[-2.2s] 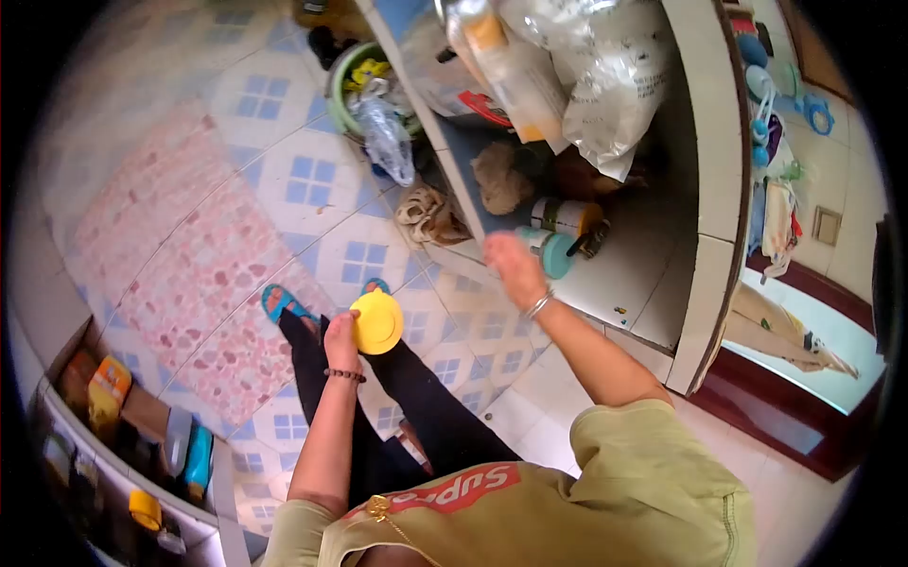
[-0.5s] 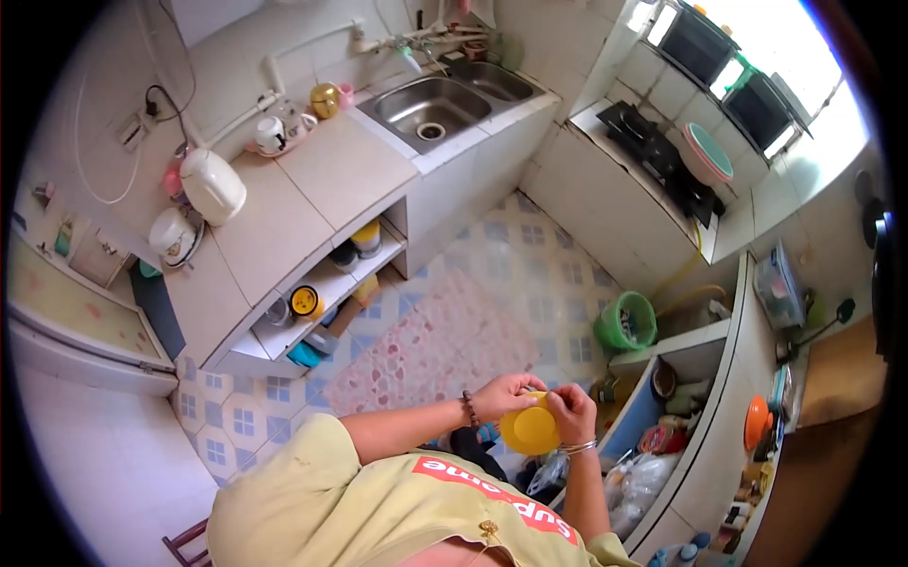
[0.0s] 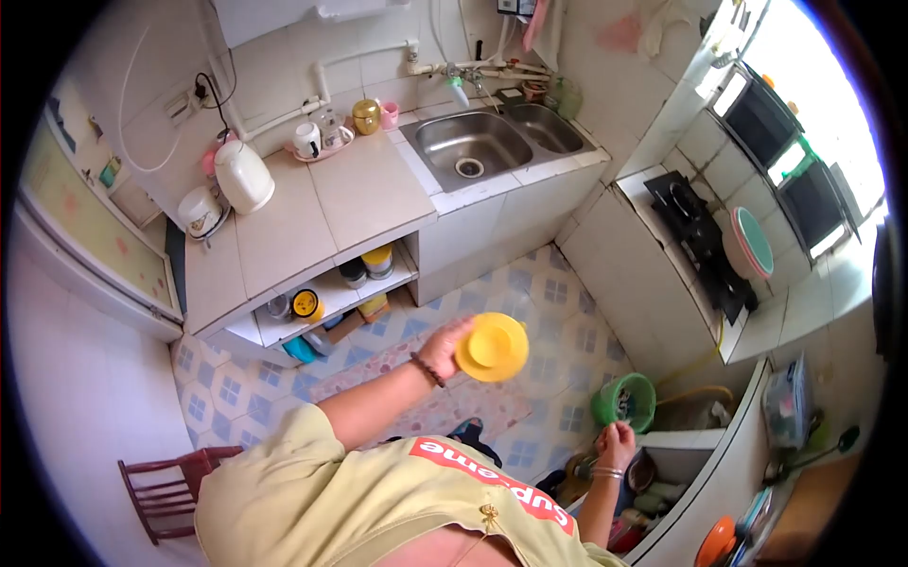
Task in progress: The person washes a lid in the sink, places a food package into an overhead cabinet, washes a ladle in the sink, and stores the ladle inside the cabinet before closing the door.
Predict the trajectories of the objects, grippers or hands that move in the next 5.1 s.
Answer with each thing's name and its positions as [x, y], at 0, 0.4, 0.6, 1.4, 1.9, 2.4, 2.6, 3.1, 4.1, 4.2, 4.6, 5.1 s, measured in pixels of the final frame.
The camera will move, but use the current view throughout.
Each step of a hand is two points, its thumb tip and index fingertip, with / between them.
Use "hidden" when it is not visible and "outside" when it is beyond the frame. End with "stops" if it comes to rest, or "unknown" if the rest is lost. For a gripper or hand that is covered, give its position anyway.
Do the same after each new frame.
yellow round lid: [492, 347] [476, 272] [469, 208] [456, 133] [482, 120] [484, 118] [483, 119] [480, 119] [469, 112] [470, 109] [470, 117] [478, 115]
left hand: [471, 321]/[484, 320] [445, 257]/[468, 251] [435, 201]/[461, 190] [430, 128]/[453, 120] [461, 115]/[475, 109] [469, 113]/[477, 109] [472, 110]/[485, 109] [470, 108]/[478, 106] [461, 121]/[459, 131] [460, 117]/[467, 124] [455, 119]/[471, 117] [464, 119]/[472, 112]
right hand: [614, 423]/[614, 424] [610, 350]/[610, 352] [594, 279]/[592, 283] [526, 136]/[527, 138] [480, 84]/[478, 75] [485, 77]/[481, 73] [484, 115]/[484, 111] [474, 114]/[476, 110] [477, 112]/[479, 113] [476, 111]/[475, 113] [476, 126]/[467, 119] [469, 126]/[462, 115]

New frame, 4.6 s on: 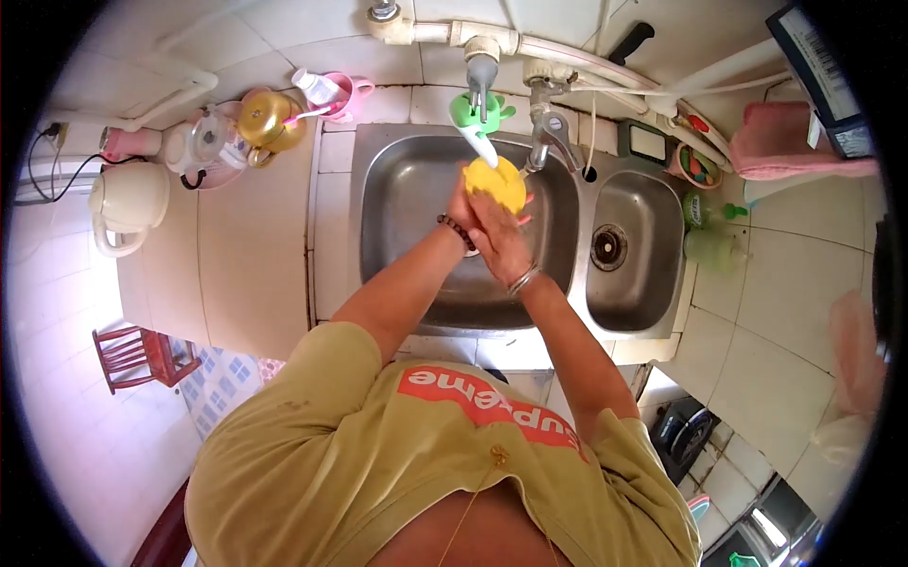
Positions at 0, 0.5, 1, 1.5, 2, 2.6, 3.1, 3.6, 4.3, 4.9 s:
yellow round lid: [495, 186] [512, 194] [520, 199] [497, 196] [490, 194] [491, 196] [503, 206] [475, 188] [454, 199] [439, 238]
left hand: [469, 163]/[512, 168] [475, 189]/[506, 175] [484, 177]/[511, 172] [484, 172]/[512, 167] [471, 174]/[497, 167] [479, 168]/[512, 169] [500, 183]/[514, 191] [451, 176]/[460, 174] [444, 221]/[441, 195] [421, 243]/[428, 235]
right hand: [476, 231]/[473, 199] [454, 233]/[467, 189] [460, 216]/[460, 191] [509, 187]/[532, 168] [522, 175]/[522, 168] [528, 173]/[530, 168] [515, 175]/[518, 185] [531, 165]/[522, 168] [521, 196]/[557, 159] [425, 271]/[445, 239]

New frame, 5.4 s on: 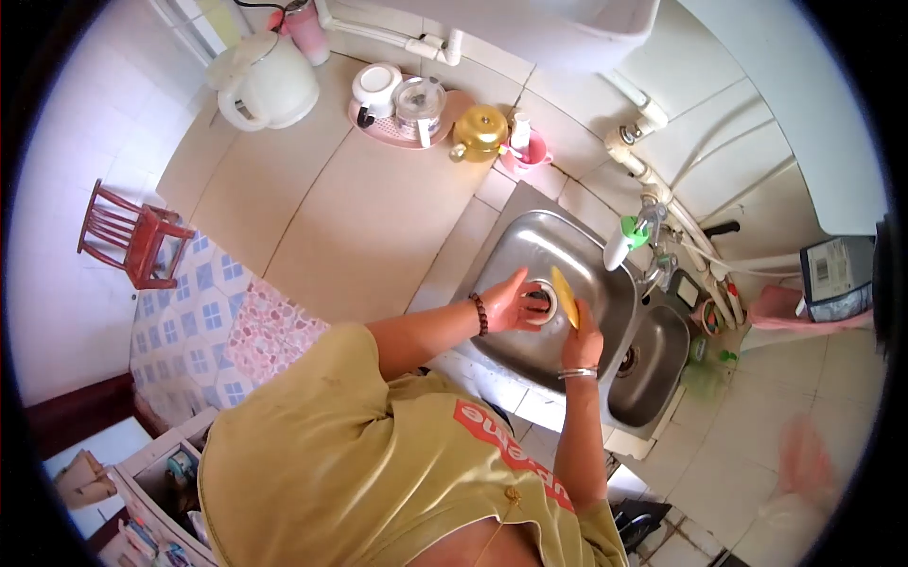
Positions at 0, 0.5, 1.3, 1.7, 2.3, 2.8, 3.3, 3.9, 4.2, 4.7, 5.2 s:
yellow round lid: [565, 296] [545, 294] [581, 355] [584, 406] [462, 553] outside outside outside outside outside outside
left hand: [523, 265]/[545, 290] [537, 271]/[545, 269] [513, 279]/[526, 300] [583, 389]/[582, 396] [484, 560]/[473, 552] outside outside outside outside outside outside
right hand: [574, 322]/[575, 298] [574, 317]/[575, 306] [584, 364]/[593, 362] [588, 417]/[587, 411] [463, 556]/[471, 552] outside [269, 529]/[270, 525] outside outside outside outside

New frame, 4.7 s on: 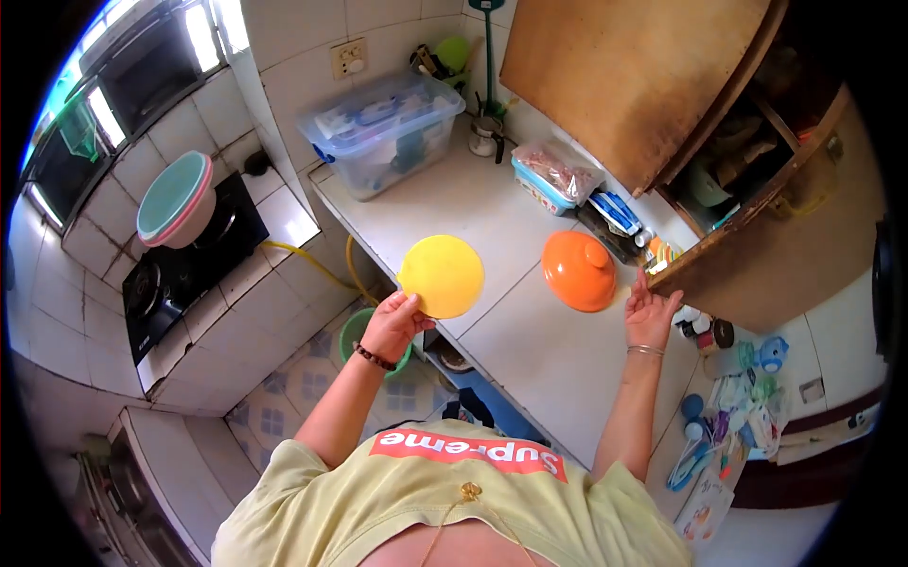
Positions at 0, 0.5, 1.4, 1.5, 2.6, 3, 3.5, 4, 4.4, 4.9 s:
yellow round lid: [441, 276] [484, 240] [481, 201] [482, 220] [517, 301] [521, 295] [509, 296] [504, 308] [472, 337] [484, 337]
wooden cabinet door with yellow handle: [773, 241] [765, 303] [784, 367] stops
left hand: [413, 295]/[427, 293] [466, 261]/[473, 254] [462, 216]/[470, 215] [461, 232]/[469, 233] [505, 279]/[508, 291] [495, 270]/[502, 286] [493, 302]/[498, 287] [407, 300]/[413, 292] [446, 318]/[458, 315] [461, 328]/[477, 324]
right hand: [682, 291]/[650, 276] [680, 338]/[657, 328] [590, 314]/[577, 309] [548, 280]/[541, 278] [534, 305]/[534, 311] [544, 301]/[540, 307] [534, 303]/[528, 301] [512, 296]/[501, 294] [496, 321]/[494, 320] [507, 323]/[502, 322]

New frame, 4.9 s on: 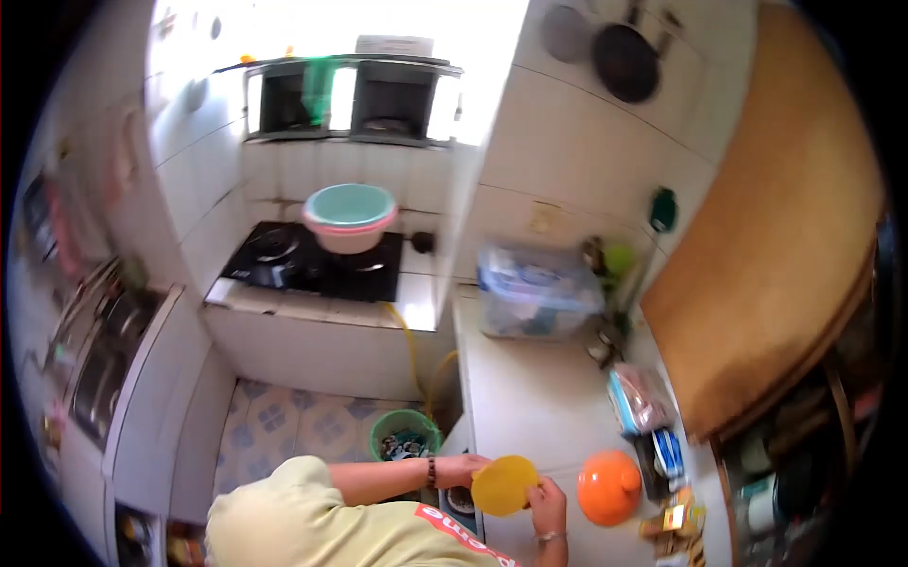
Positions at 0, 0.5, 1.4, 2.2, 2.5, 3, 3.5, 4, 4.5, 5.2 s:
yellow round lid: [505, 485] [511, 506] [536, 522] [544, 469] [551, 475] [549, 478] [550, 481] [545, 481] [544, 463] [517, 460]
stacked pink bowls with spoon: hidden hidden hidden hidden hidden hidden hidden hidden [708, 466] [558, 496]
left hand: [495, 467]/[507, 473] [504, 492]/[514, 491] [534, 510]/[545, 507] [539, 457]/[551, 456] [549, 463]/[560, 460] [548, 465]/[559, 462] [549, 469]/[558, 466] [544, 467]/[554, 466] [539, 448]/[550, 450] [511, 446]/[522, 446]
right hand: [530, 485]/[526, 483] [545, 515]/[558, 498] outside unknown

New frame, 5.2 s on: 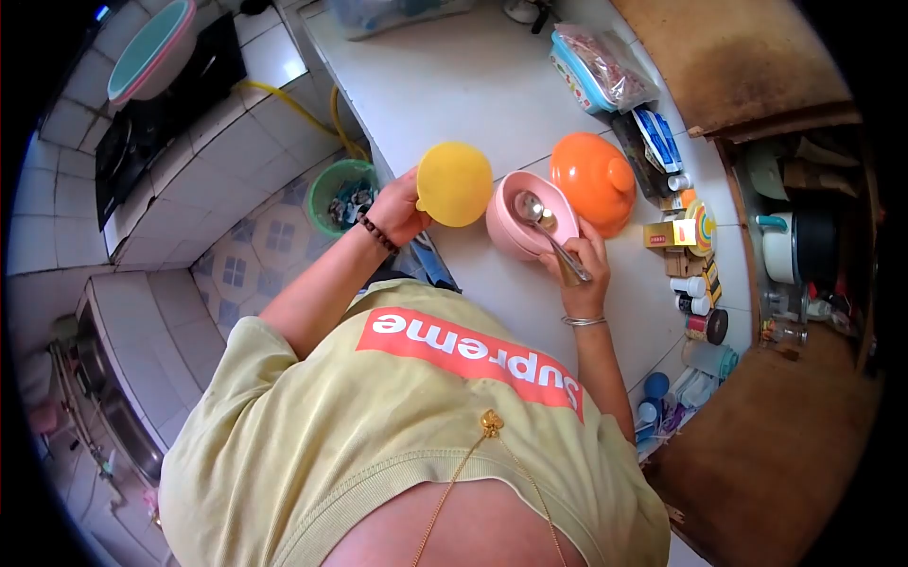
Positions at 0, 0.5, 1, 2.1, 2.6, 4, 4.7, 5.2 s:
yellow round lid: [454, 184] [463, 189] [474, 205] [555, 163] [621, 160] [751, 249] [779, 281] [818, 279]
stacked pink bowls with spoon: [532, 217] [544, 195] [507, 176] [608, 122] [698, 109] [838, 248] [862, 306] [875, 310]
left hand: [435, 169]/[453, 162] [452, 177]/[468, 165] [467, 175]/[492, 174] [526, 102]/[575, 128] [596, 62]/[642, 103] [766, 143]/[774, 204] [814, 201]/[801, 252] [800, 192]/[792, 244]
right hand: [545, 256]/[567, 249] [554, 247]/[582, 242] [531, 231]/[556, 218] [632, 171]/[658, 165] [641, 200]/[705, 172] [752, 284]/[819, 257] [798, 301]/[825, 265] [844, 314]/[857, 304]

